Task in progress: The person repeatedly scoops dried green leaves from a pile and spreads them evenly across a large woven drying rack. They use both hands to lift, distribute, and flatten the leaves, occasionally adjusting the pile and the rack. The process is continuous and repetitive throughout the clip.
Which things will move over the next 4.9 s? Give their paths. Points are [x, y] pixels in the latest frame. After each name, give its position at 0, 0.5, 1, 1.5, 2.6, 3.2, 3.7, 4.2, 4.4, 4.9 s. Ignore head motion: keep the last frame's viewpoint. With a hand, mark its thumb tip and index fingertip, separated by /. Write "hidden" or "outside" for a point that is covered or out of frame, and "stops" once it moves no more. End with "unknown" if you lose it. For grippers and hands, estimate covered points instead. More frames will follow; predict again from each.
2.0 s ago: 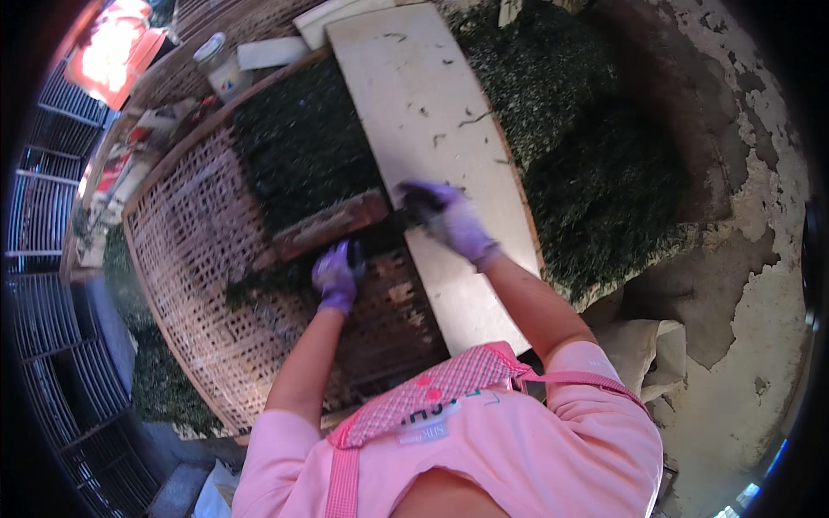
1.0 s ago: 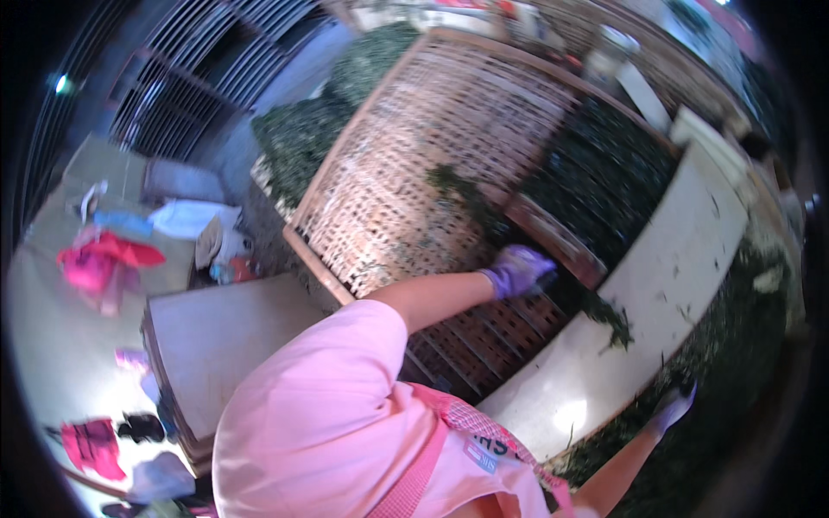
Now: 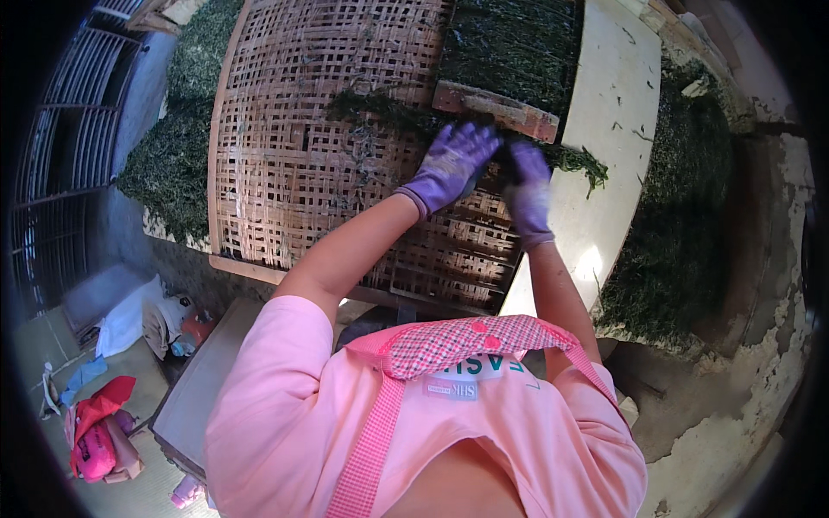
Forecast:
reddish wooden block: [496, 110] [496, 110] [496, 110] [496, 110] [482, 129] [493, 144] stops
bunch of stringy green leaves: hidden hidden hidden hidden hidden hidden [669, 261] [740, 257] [673, 282] [764, 305]
left hand: [467, 165]/[483, 138] [557, 174]/[576, 155] [437, 122]/[436, 102] [439, 113]/[442, 96] [432, 142]/[431, 121] [414, 123]/[414, 120] [451, 145]/[445, 131] [716, 262]/[715, 277] [686, 282]/[686, 293] [788, 297]/[786, 297]
right hand: [521, 175]/[524, 146] [490, 170]/[515, 150] [488, 182]/[503, 148] [436, 166]/[430, 139] [501, 144]/[495, 118] [615, 231]/[630, 221] [653, 277]/[663, 261] [758, 264]/[760, 247] [672, 294]/[675, 284] [628, 268]/[635, 249]

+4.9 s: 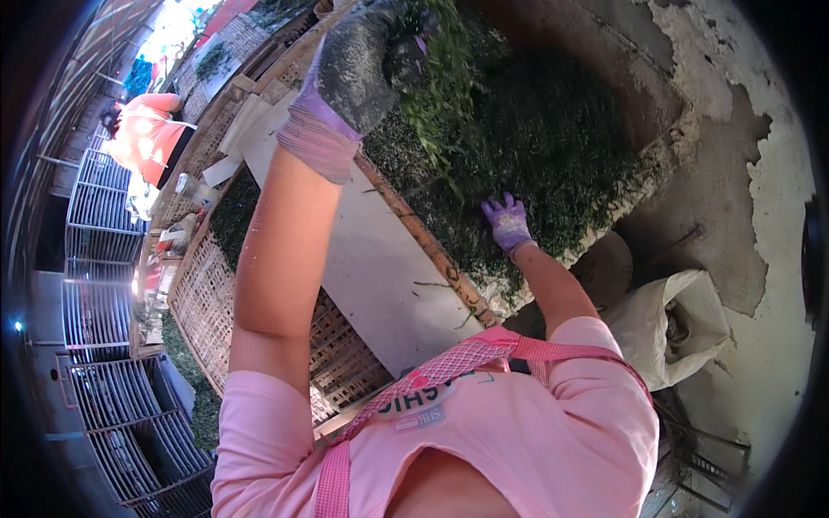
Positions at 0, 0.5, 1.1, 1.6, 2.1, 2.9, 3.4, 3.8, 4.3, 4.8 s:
bunch of stringy green leaves: [438, 84] [479, 123] [471, 178] [376, 136] [360, 243] [317, 309] [310, 318] stops
left hand: [418, 19]/[438, 15] [443, 151]/[455, 141] [458, 164]/[478, 157] [318, 71]/[355, 75] [377, 252]/[385, 256] [305, 321]/[278, 313] [339, 281]/[341, 293] [339, 291]/[339, 304] [336, 294]/[337, 305] [340, 281]/[340, 291]
right hand: [494, 216]/[481, 196] [470, 102]/[457, 89] [486, 229]/[484, 196] [473, 209]/[467, 193] [373, 230]/[353, 233] [355, 261]/[362, 258] [398, 153]/[405, 146] [400, 141]/[400, 131] [417, 188]/[416, 166] [436, 170]/[433, 153]

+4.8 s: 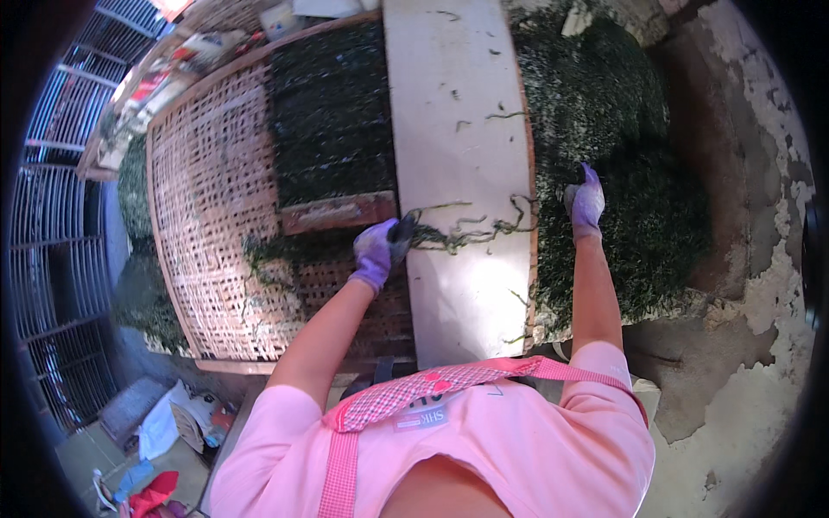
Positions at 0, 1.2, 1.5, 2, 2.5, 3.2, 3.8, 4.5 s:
reddish wooden block: [338, 212] [338, 212] [338, 212] [338, 212] [338, 212] [338, 212] [338, 212] [340, 242]
bunch of stringy green leaves: [339, 245] [344, 239] [345, 238] [327, 241] [317, 237] [358, 232] [368, 234] [340, 214]
left hand: [412, 226]/[401, 234] [316, 262]/[324, 238] [325, 253]/[328, 228] [378, 240]/[381, 224] [331, 267]/[331, 244] [345, 261]/[338, 240] [340, 255]/[340, 229] [351, 204]/[339, 182]
right hand: [568, 187]/[574, 168] [372, 266]/[357, 240] [366, 273]/[362, 234] [360, 275]/[367, 239] [317, 236]/[304, 221] [382, 229]/[382, 211] [412, 239]/[396, 214] [382, 223]/[383, 204]

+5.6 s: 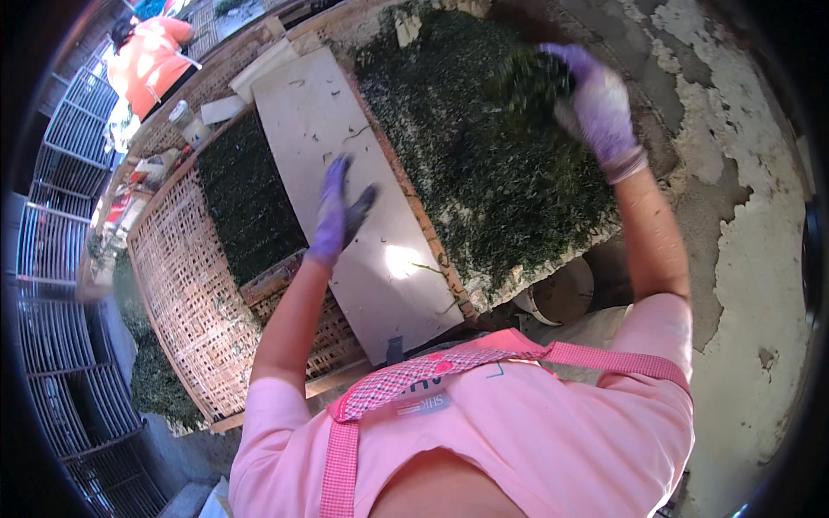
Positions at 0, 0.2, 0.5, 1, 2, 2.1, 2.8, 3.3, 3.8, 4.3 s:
bunch of stringy green leaves: [531, 88] [531, 45] [507, 162] [488, 120] [478, 169] [467, 170] [388, 234] [285, 297] [307, 291] [296, 306]
left hand: [373, 186]/[345, 154] [459, 62]/[481, 52] [515, 177]/[523, 183] [477, 56]/[496, 69] [463, 148]/[482, 148] [463, 148]/[482, 151] [400, 246]/[405, 258] [257, 306]/[238, 291] [290, 303]/[271, 289] [334, 283]/[333, 287]
right hand: [561, 87]/[548, 51] [559, 3]/outside [532, 174]/[527, 155] [469, 215]/[464, 185] [487, 221]/[480, 196] [469, 190]/[463, 170] [405, 223]/[386, 214] [320, 273]/[320, 265] [378, 251]/[374, 253] [420, 99]/[440, 93]

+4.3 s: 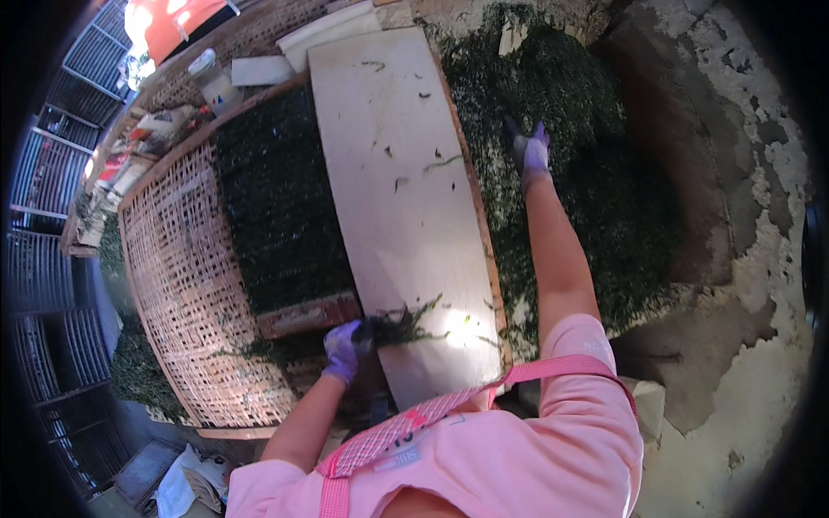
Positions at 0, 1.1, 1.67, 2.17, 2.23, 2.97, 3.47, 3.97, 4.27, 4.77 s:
left hand: [374, 325]/[371, 327] [367, 333]/[362, 333] [360, 337]/[356, 333] [376, 325]/[369, 325] [377, 325]/[372, 323] [307, 333]/[301, 318] [306, 353]/[305, 330] [404, 329]/[413, 307] [305, 331]/[299, 320] [332, 350]/[319, 331]
right hand: [512, 127]/[533, 124] [527, 261]/[534, 243] [508, 231]/[518, 216] [527, 216]/[529, 199] [510, 229]/[506, 209] [351, 339]/[333, 320] [359, 358]/[342, 335] [351, 354]/[360, 325] [349, 357]/[348, 329] [275, 340]/[264, 321]

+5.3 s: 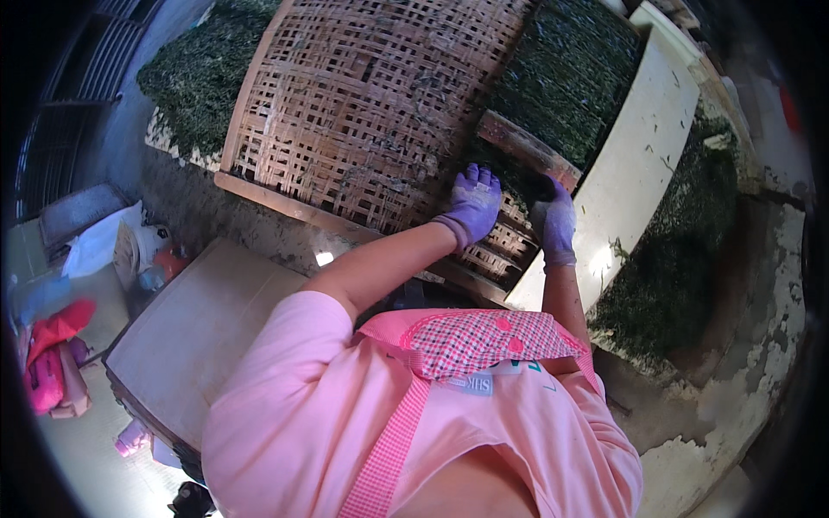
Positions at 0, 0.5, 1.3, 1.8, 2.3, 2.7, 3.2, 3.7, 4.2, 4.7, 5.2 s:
reddish wooden block: [528, 152] [528, 150] [551, 201] stops
bunch of stringy green leaves: hidden hidden hidden [721, 319] [742, 329] [674, 299] [774, 329] [754, 286] [690, 297] [707, 309] [553, 245]
left hand: [485, 197]/[491, 176] [471, 164]/[478, 140] [505, 135]/[504, 117] [586, 171]/[591, 154] [711, 315]/[703, 317] [687, 292]/[687, 301] unknown
right hand: [526, 186]/[526, 172] [533, 170]/[533, 152] [624, 306]/[643, 303] [722, 337]/[739, 328] [777, 328]/[783, 323] [631, 301]/[646, 289] [599, 289]/[608, 276] [709, 262]/[715, 256] [699, 290]/[699, 280] [619, 313]/[627, 306] [561, 265]/[578, 246]

